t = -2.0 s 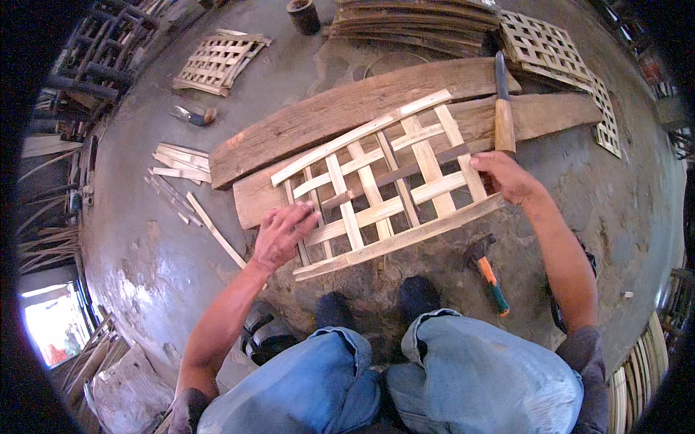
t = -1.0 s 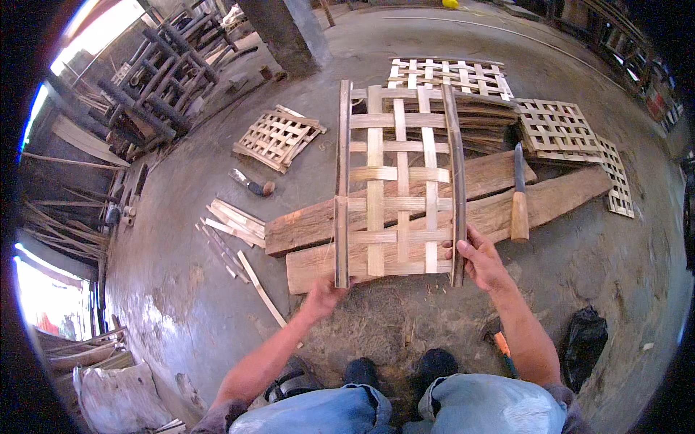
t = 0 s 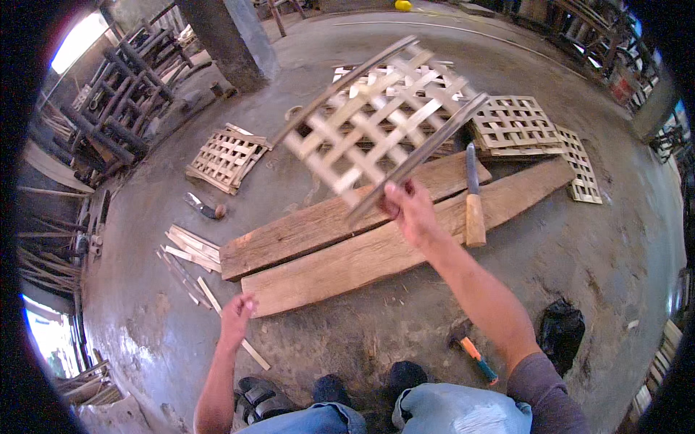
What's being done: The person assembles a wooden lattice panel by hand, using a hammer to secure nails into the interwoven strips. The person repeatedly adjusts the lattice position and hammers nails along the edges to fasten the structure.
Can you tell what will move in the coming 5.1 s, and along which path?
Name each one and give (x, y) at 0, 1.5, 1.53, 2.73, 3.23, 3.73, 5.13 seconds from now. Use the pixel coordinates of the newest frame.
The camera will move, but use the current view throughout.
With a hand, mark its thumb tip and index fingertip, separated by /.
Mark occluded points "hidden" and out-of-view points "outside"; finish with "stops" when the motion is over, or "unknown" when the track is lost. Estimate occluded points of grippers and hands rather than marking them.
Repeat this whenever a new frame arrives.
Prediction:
woven bamboo panel with edge rails: (377, 125) (392, 79) stops
unframed woven bamboo lattice: (515, 123) (515, 123) (515, 123) (515, 124) (515, 127) (522, 120) (374, 236)
left hand: (252, 300)/(252, 292) (286, 349)/(286, 342) (286, 349)/(286, 341) (325, 115)/(324, 95) (324, 111)/(325, 95) (291, 184)/(295, 158) (284, 255)/(278, 246)
right hand: (392, 180)/(391, 173) (493, 154)/(492, 155) (499, 153)/(498, 154) (505, 151)/(511, 160) (506, 154)/(511, 163) (520, 139)/(520, 143) (346, 330)/(347, 315)

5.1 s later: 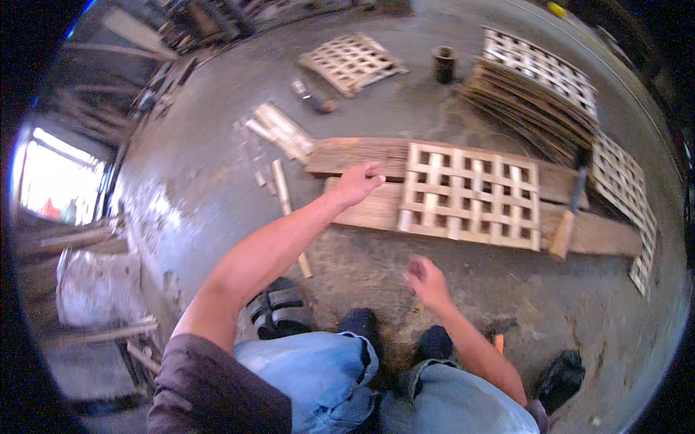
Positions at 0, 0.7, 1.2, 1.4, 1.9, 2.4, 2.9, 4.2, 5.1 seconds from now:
unframed woven bamboo lattice: (471, 194) (471, 194) (471, 194) (471, 194) (471, 194) (471, 194) (471, 194) (462, 198) (456, 199)
pale bamboo strip: (290, 217) (290, 217) (290, 217) (290, 217) (287, 227) (276, 225) (404, 225) (408, 245) (468, 286)
dark bamboo strip: (261, 157) (261, 157) (269, 144) (317, 164) (290, 165) stops
left hand: (378, 178)/(372, 166) (307, 162)/(295, 167) (292, 168)/(288, 169) (306, 190)/(306, 181) (284, 201)/(281, 207) (268, 212)/(268, 211) (358, 221)/(360, 224) (367, 210)/(369, 211) (381, 183)/(375, 177)
right hand: (403, 274)/(409, 261) (422, 348)/(424, 342) (419, 347)/(422, 343) (425, 337)/(428, 333) (431, 319)/(429, 315) (433, 327)/(433, 323) (414, 305)/(407, 298) (535, 259)/(532, 258) (497, 277)/(503, 269)

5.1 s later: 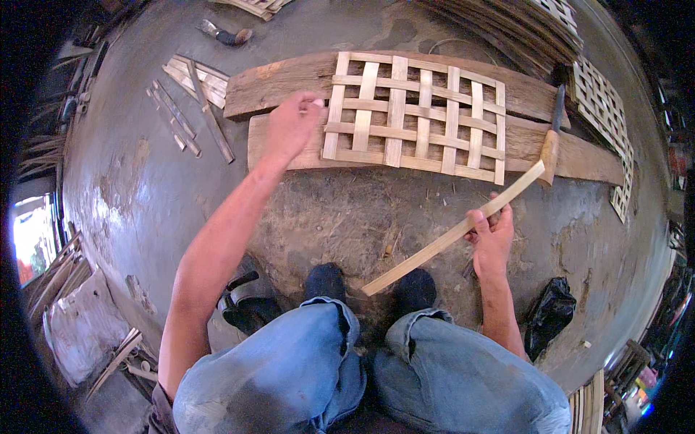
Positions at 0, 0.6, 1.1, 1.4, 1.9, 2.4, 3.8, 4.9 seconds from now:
unframed woven bamboo lattice: (418, 114) (423, 104) (421, 95) (418, 92) (421, 106) (416, 100) stops
pale bamboo strip: (456, 231) (436, 246) (411, 151) (411, 151) (411, 151) (413, 153) (414, 159) (408, 151)
left hand: (322, 105)/(313, 98) (335, 72)/(344, 75) (332, 53)/(341, 60) (328, 52)/(336, 58) (304, 137)/(309, 121) (317, 130)/(316, 113) (309, 155)/(314, 118) (314, 145)/(314, 117)
right hand: (482, 209)/(486, 197) (463, 227)/(467, 219) (442, 176)/(445, 173) (509, 170)/(507, 163) (507, 162)/(506, 158) (511, 163)/(515, 162) (502, 169)/(507, 152) (501, 151)/(501, 151)

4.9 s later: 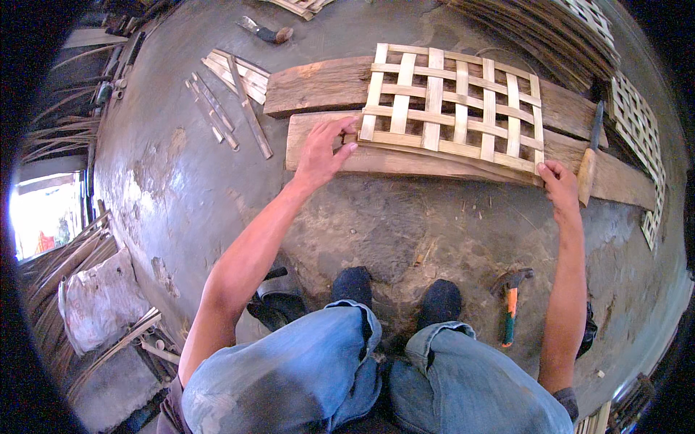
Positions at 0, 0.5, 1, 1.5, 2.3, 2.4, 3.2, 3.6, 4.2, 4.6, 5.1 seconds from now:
dark bamboo strip: (249, 107) (249, 107) (249, 107) (249, 107) (249, 107) (249, 107) (249, 107) (249, 107) (367, 149) (463, 195) (458, 140)
left hand: (352, 147)/(353, 119) (356, 145)/(357, 119) (355, 141)/(358, 120) (353, 144)/(356, 124) (355, 141)/(358, 115) (354, 142)/(355, 115) (326, 135)/(323, 117) (257, 134)/(244, 134) (274, 163)/(279, 145) (344, 187)/(372, 169) (360, 133)/(374, 110)
right hand: (539, 165)/(539, 165) (545, 169)/(548, 162) (537, 188)/(541, 171) (536, 179)/(540, 161) (538, 163)/(539, 160) (539, 162)/(539, 159) (535, 193)/(541, 173) (382, 377)/(356, 368) (520, 218)/(514, 201) (547, 213)/(542, 206) (557, 161)/(555, 155)

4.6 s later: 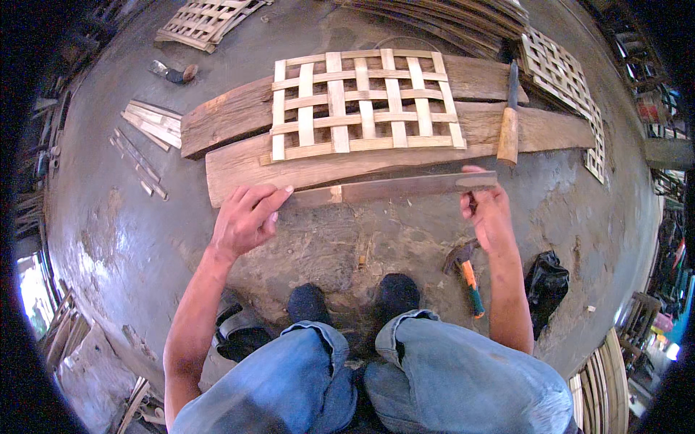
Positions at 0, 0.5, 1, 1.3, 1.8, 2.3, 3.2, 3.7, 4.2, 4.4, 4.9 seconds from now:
dark bamboo strip: (386, 188) (371, 135) (373, 137) (369, 131) (362, 137) stops
left hand: (267, 212)/(287, 189) (270, 156)/(278, 130) (260, 166)/(256, 145) (267, 167)/(263, 144) (267, 165)/(263, 142) (265, 170)/(260, 138) (266, 172)/(259, 145) (277, 165)/(267, 142) (278, 163)/(268, 144) (277, 163)/(269, 144) (262, 165)/(255, 142)
right hand: (474, 182)/(468, 177) (476, 129)/(472, 123) (480, 131)/(476, 123) (481, 130)/(477, 121) (472, 131)/(467, 123) (463, 151)/(469, 135) (465, 150)/(469, 138) (471, 148)/(476, 134) (473, 146)/(477, 132) (474, 147)/(478, 133) (483, 139)/(480, 129)

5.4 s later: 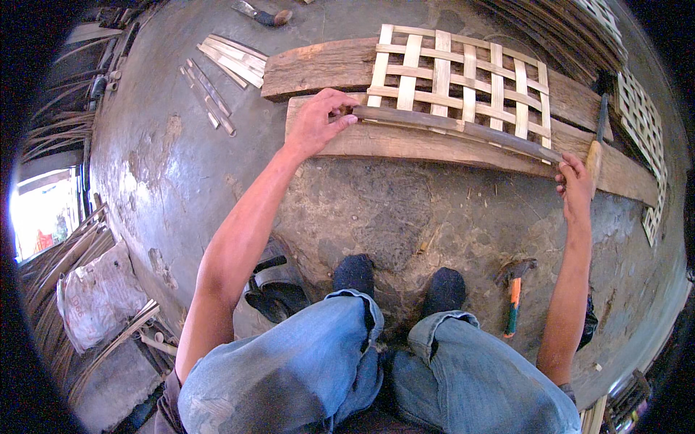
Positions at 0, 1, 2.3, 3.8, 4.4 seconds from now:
unframed woven bamboo lattice: (465, 89) (465, 89) (453, 32) (440, 29) (453, 35)
dark bamboo strip: (459, 125) (467, 142) (442, 212) stops
large knife with wooden handle: (596, 143) (596, 143) (613, 186) (532, 49) (622, 130)
left hand: (353, 120)/(354, 104) (344, 137)/(344, 118) (347, 45)/(351, 43) (350, 51)/(338, 50) (350, 60)/(341, 56)
right hand: (561, 162)/(561, 154) (566, 180)/(565, 169) (571, 232)/(583, 205) (564, 126)/(573, 55) (600, 175)/(629, 150)

